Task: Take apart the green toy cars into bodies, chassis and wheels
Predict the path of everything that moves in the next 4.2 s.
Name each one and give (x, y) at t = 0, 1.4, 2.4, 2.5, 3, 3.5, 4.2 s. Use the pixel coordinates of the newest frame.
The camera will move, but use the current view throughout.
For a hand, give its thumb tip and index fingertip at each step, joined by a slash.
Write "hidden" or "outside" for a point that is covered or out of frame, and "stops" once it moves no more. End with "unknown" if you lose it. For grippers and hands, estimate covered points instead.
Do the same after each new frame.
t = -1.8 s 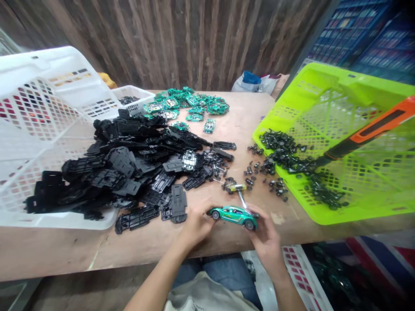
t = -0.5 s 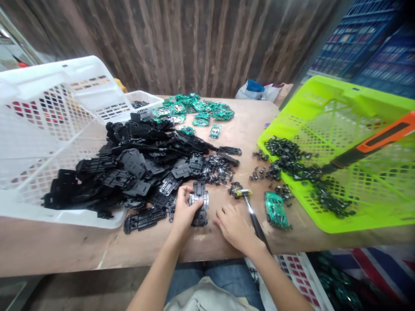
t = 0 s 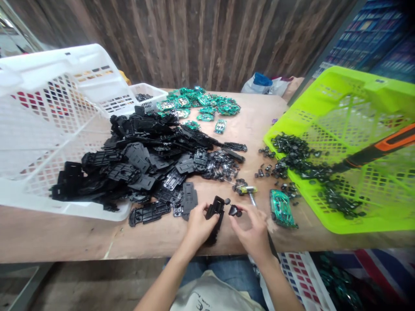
black car chassis: (214, 219) (205, 197) (213, 184) (213, 183) (202, 177) (198, 183) (193, 192)
green toy car body: (191, 125) (191, 125) (191, 125) (191, 125) (191, 125) (202, 156) (223, 217)
metal axle with black wheels: (232, 207) (194, 189) (202, 182) (202, 181) hidden hidden (183, 181)
metal axle with black wheels: hidden (226, 188) (230, 185) (229, 184) hidden hidden (200, 198)
left hand: (217, 215)/(214, 215) (207, 193)/(199, 189) (214, 183)/(207, 181) (215, 181)/(208, 179) (202, 168)/(196, 167) unknown
right hand: (231, 216)/(232, 209) (234, 184)/(229, 187) (223, 195)/(223, 195) (222, 193)/(222, 194) (206, 136)/(204, 133) (195, 112)/(196, 112) (220, 217)/(229, 205)

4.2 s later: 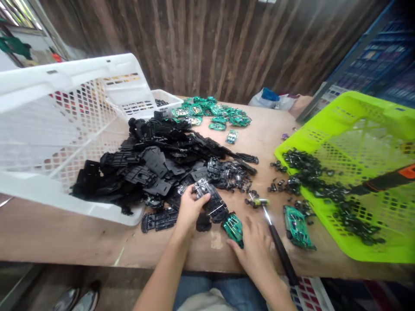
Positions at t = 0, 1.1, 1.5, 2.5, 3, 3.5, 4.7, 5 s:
black car chassis: (211, 201) (252, 238) (253, 239) (253, 242) (254, 243) (250, 236) (242, 225) (241, 229)
green toy car body: (234, 230) (254, 233) (259, 248) (255, 238) (254, 236) (250, 231) (243, 239) (241, 241)
small mallet with black handle: (274, 233) (274, 233) (274, 233) (274, 233) (274, 233) (274, 233) (282, 264) (269, 239)
left hand: (212, 194)/(203, 185) (259, 233)/(255, 218) (268, 246)/(261, 227) (254, 229)/(251, 227) (251, 243)/(247, 224) (250, 234)/(248, 229) (238, 218)/(234, 212) (244, 224)/(236, 217)
right hand: (235, 230)/(244, 218) (249, 236)/(258, 218) (267, 233)/(261, 222) (260, 240)/(257, 231) (268, 229)/(257, 227) (263, 237)/(257, 236) (295, 293)/(281, 296) (258, 249)/(257, 231)

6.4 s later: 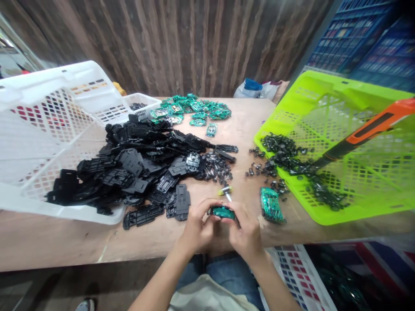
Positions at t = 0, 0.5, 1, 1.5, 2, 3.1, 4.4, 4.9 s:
green toy car body: (223, 213) (251, 200) stops
black car chassis: (193, 162) (193, 162) (191, 178) (188, 195) (217, 210) (199, 207) (202, 188) (187, 186)
green toy car body: (211, 130) (211, 130) (211, 130) (211, 130) (211, 130) (211, 130) (203, 129) (230, 199)
metal axle with black wheels: hidden hidden hidden hidden (231, 199) (201, 190) (191, 179) (176, 175)
metal axle with black wheels: hidden hidden hidden hidden hidden hidden (206, 192) (189, 191)
left hand: (217, 215)/(224, 206) (202, 173)/(199, 164) (190, 158)/(190, 151) (193, 188)/(190, 183) (220, 206)/(218, 206) (204, 200)/(201, 194) (197, 180)/(194, 178) (182, 177)/(176, 173)
right hand: (227, 216)/(223, 206) (255, 215)/(250, 213) (280, 191)/(276, 188) (284, 194)/(278, 190) (238, 202)/(241, 193) (224, 180)/(227, 167) (199, 124)/(201, 123) (214, 170)/(217, 175)

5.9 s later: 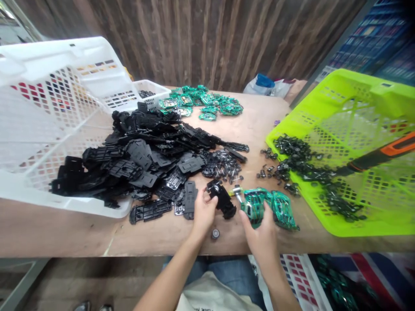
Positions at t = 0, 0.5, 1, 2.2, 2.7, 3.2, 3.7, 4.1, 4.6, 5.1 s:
black car chassis: (221, 199) (209, 190) (222, 205) (209, 211) (226, 210) (234, 213) (231, 218) (229, 222) (226, 226) (230, 236)
green toy car body: (253, 206) (241, 215) (241, 215) (244, 207) (256, 219) (241, 215) (243, 232) (226, 217) (227, 221) (234, 229)
metal axle with black wheels: (215, 188) (201, 183) (214, 192) (206, 194) (223, 195) hidden hidden hidden hidden hidden
metal axle with black wheels: (211, 206) (219, 210) (227, 215) (212, 220) (230, 221) hidden hidden hidden hidden hidden
left hand: (220, 197)/(211, 187) (206, 189)/(197, 181) (220, 201)/(211, 190) (205, 204)/(206, 189) (225, 205)/(218, 191) (236, 213)/(234, 201) (247, 232)/(242, 215) (227, 215)/(220, 197) (228, 215)/(226, 209) (227, 230)/(228, 212)
right hand: (241, 212)/(261, 200) (215, 243)/(208, 225) (235, 207)/(229, 199) (240, 214)/(250, 201) (247, 221)/(252, 208) (234, 221)/(248, 204) (248, 219)/(245, 208) (228, 225)/(227, 211) (233, 226)/(231, 222) (244, 217)/(236, 220)

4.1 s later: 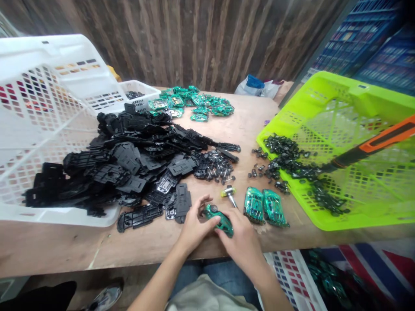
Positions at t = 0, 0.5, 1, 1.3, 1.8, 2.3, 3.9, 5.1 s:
black car chassis: (221, 224) (218, 229) (223, 238) (228, 227) (225, 229) (219, 228) (211, 218) (224, 227)
green toy car body: (219, 219) (220, 224) (226, 231) (228, 221) (227, 224) (219, 223) hidden (224, 219)
small mallet with black handle: (234, 203) (234, 203) (234, 203) (234, 203) (234, 203) (234, 203) (247, 240) (236, 227)
left hand: (219, 217)/(212, 199) (220, 217)/(218, 211) (219, 232)/(220, 214) (225, 229)/(222, 211) (230, 230)/(229, 222) (221, 227)/(219, 223) (206, 215)/(202, 202) (219, 231)/(218, 210)
right hand: (220, 227)/(219, 213) (225, 228)/(224, 223) (237, 218)/(229, 221) (236, 231)/(232, 217) (239, 229)/(230, 222) (228, 226)/(221, 220) (262, 262)/(254, 262) (243, 221)/(240, 208)

